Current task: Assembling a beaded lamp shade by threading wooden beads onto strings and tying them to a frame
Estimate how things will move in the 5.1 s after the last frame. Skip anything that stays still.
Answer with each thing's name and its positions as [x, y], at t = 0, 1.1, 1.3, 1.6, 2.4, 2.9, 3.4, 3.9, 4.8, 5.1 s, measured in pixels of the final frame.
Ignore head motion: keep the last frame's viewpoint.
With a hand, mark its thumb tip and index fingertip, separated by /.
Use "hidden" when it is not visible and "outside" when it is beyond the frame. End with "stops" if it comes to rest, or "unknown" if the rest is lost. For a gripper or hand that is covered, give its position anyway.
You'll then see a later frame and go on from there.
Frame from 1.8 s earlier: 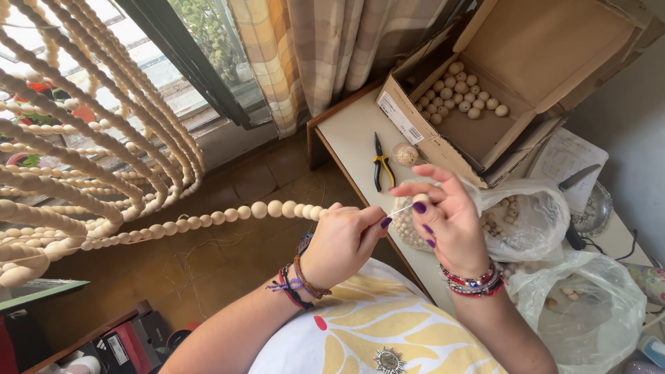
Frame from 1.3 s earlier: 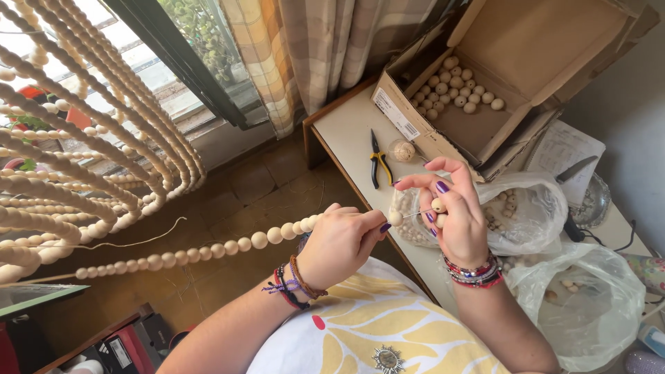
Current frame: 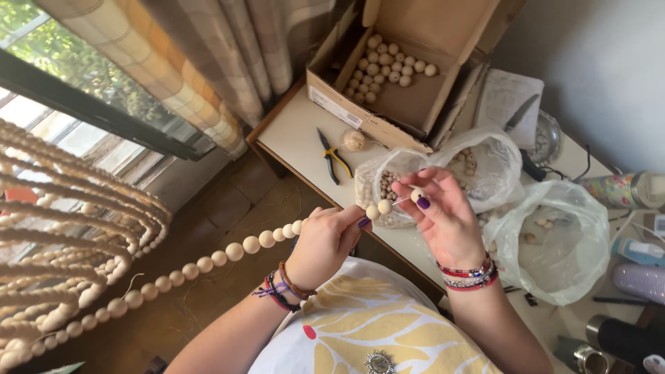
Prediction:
string of wooden beads: [206, 264] [237, 274] [221, 269] [222, 283] [213, 278] [220, 275] [225, 280] [210, 249] [218, 267] [226, 273]
long metal needle: [400, 201] [401, 227] [403, 225] [405, 223] [411, 217] [408, 205] [383, 200] [388, 198] [391, 201] [397, 200]
handful of large wooden beads: [418, 195] [394, 228] [385, 233] hidden hidden hidden hidden hidden hidden hidden
left hand: [361, 221]/[360, 233] [382, 237]/[377, 246] [387, 252]/[382, 219] [383, 243]/[390, 223] [389, 228]/[395, 231] [381, 222]/[389, 229] [362, 216]/[367, 223] [362, 217]/[368, 223] [365, 219]/[370, 225] [373, 221]/[375, 230]
right hand: [422, 196]/[422, 172] [419, 226]/[414, 220] [406, 228]/[402, 224] [387, 231]/[387, 230] [371, 243]/[376, 235] [406, 200]/[403, 196] [381, 195]/[377, 185] [397, 183]/[399, 176] [378, 181]/[382, 180] [408, 185]/[401, 178]

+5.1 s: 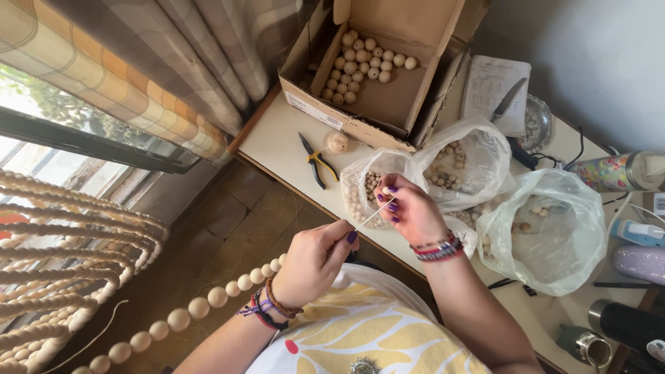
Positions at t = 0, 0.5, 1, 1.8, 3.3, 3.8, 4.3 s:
string of wooden beads: [198, 308] [199, 317] [170, 304] [172, 306] [180, 312] [178, 306] [206, 314]
long metal needle: [374, 213] [381, 225] [387, 227] [386, 215] [403, 219] [404, 228] [404, 220]
handful of medium wooden beads: [388, 192] [411, 200] [417, 204] [408, 198] [425, 210] [427, 219] [381, 229]
left hand: [351, 237]/[354, 246] [357, 246]/[358, 255] [359, 249]/[358, 258] [358, 243]/[360, 251] [368, 242]/[367, 250] [366, 250]/[363, 258] [363, 243]/[367, 250]
right hand: [390, 192]/[383, 184] [413, 200]/[408, 193] [412, 212]/[420, 201] [414, 193]/[401, 173] [425, 213]/[431, 160] [427, 218]/[416, 182] [423, 224]/[428, 175]

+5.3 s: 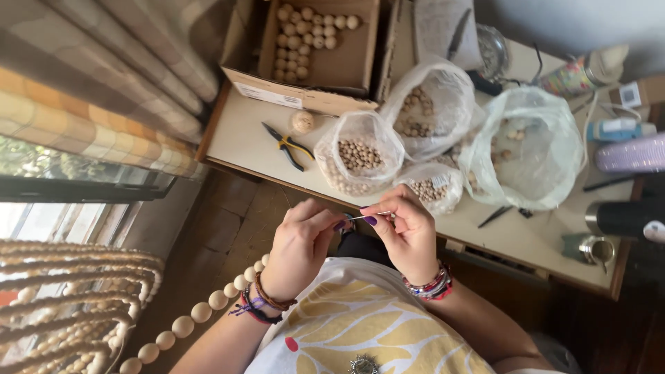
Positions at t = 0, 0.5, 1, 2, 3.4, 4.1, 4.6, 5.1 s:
string of wooden beads: [201, 312] [248, 308] [293, 309] [261, 312] [251, 304] [245, 309] [153, 356] outside
long metal needle: [367, 216] [409, 210] [452, 218] [436, 208] [427, 208] [418, 211] [357, 218] [249, 218]
handful of small wooden beads: hidden hidden hidden hidden hidden [438, 194] [384, 194] [269, 193]
left hand: [336, 224]/[345, 225] [382, 217]/[388, 222] [429, 222]/[432, 226] [405, 217]/[411, 219] [398, 217]/[402, 219] [392, 229]/[396, 230] [328, 250]/[334, 251] [222, 252]/[235, 254]
right hand: [369, 211]/[363, 209] [432, 207]/[426, 199] [411, 191]/[410, 180] [414, 181]/[418, 177] [405, 190]/[407, 188] [438, 197]/[436, 195] [386, 194]/[386, 194] [273, 191]/[274, 189]

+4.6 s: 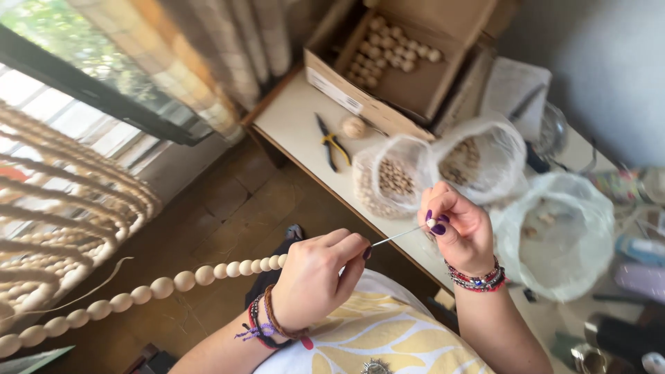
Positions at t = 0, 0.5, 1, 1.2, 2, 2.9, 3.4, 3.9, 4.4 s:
string of wooden beads: [162, 288] [42, 285] [27, 297] [29, 291] [27, 309] [33, 301] [50, 278] [51, 292] [53, 287]
long metal needle: [397, 235] [297, 195] [273, 151] [268, 148] [264, 166] [285, 162] [266, 153] [270, 163] [273, 163]
handful of small wooden beads: [431, 222] [325, 179] [302, 150] [299, 149] [286, 144] hidden hidden [289, 140] [292, 143]
left hand: [357, 254]/[362, 258] [259, 216]/[270, 223] [244, 181]/[255, 190] [240, 179]/[251, 187] [234, 202]/[245, 207] [245, 189]/[256, 197] [239, 184]/[245, 193] [243, 197]/[246, 208] [245, 197]/[250, 206]
right hand: [435, 223]/[432, 223] [330, 178]/[330, 177] [301, 154]/[283, 158] [292, 139]/[274, 142] [289, 140]/[290, 147] [274, 179]/[275, 177] [304, 145]/[290, 125] [292, 120]/[270, 108] [291, 127]/[271, 114]

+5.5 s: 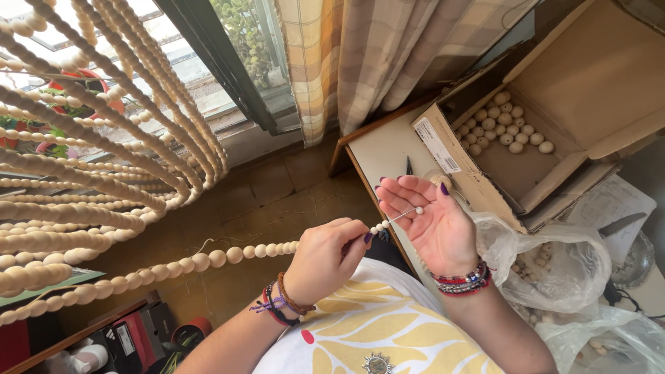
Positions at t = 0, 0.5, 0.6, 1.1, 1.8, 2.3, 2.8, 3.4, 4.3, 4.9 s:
long metal needle: [400, 216] [398, 221] [398, 222] [399, 225] [396, 214] [402, 231] [408, 233] [400, 230] [402, 241] [401, 232]
handful of small wooden beads: [419, 210] [416, 215] [415, 216] [416, 219] [411, 208] [381, 234] [386, 240] [378, 239] [380, 244] [385, 240]
left hand: [361, 236]/[363, 245] [360, 239]/[354, 254] [358, 239]/[353, 253] [361, 237]/[355, 250] [360, 230]/[366, 241] [365, 235]/[373, 247] [368, 245]/[373, 258] [360, 245]/[362, 260] [363, 245]/[367, 259] [366, 248]/[373, 247]
right hand: [442, 186]/[405, 179] [436, 188]/[392, 188] [431, 189]/[387, 191] [426, 195]/[379, 195] [440, 190]/[399, 178] [410, 236]/[404, 227] [398, 238]/[391, 233] [413, 226]/[413, 218] [398, 246]/[405, 236] [401, 231]/[401, 229]

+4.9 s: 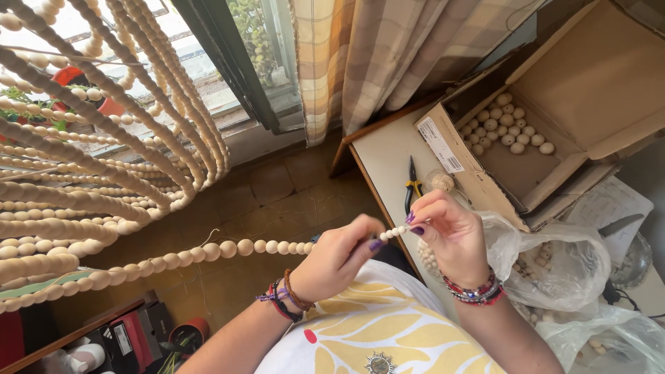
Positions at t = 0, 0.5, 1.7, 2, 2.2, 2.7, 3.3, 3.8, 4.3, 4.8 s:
string of wooden beads: [196, 255] [182, 262] [185, 271] [192, 254] [189, 250] [194, 259] [201, 252] [191, 253] [197, 243] [217, 222]
long metal needle: [410, 225] [388, 226] [410, 220] [445, 210] [449, 199] [444, 197] [431, 188] [422, 185] hidden hidden
left hand: [376, 241]/[382, 240] [378, 235]/[377, 250] [376, 241]/[373, 249] [364, 243]/[361, 250] [367, 240]/[371, 240] [341, 236]/[340, 242] [377, 227]/[387, 203] [363, 231]/[365, 236] [368, 213]/[374, 215] [364, 196]/[372, 202]
right hand: [409, 225]/[410, 222] [410, 209]/[409, 216] [396, 223]/[401, 226] [436, 209]/[437, 214] [436, 204]/[439, 208] [437, 199]/[440, 201] [419, 196]/[420, 197] [415, 191]/[416, 192] [426, 185]/[424, 187] [394, 174]/[394, 174]

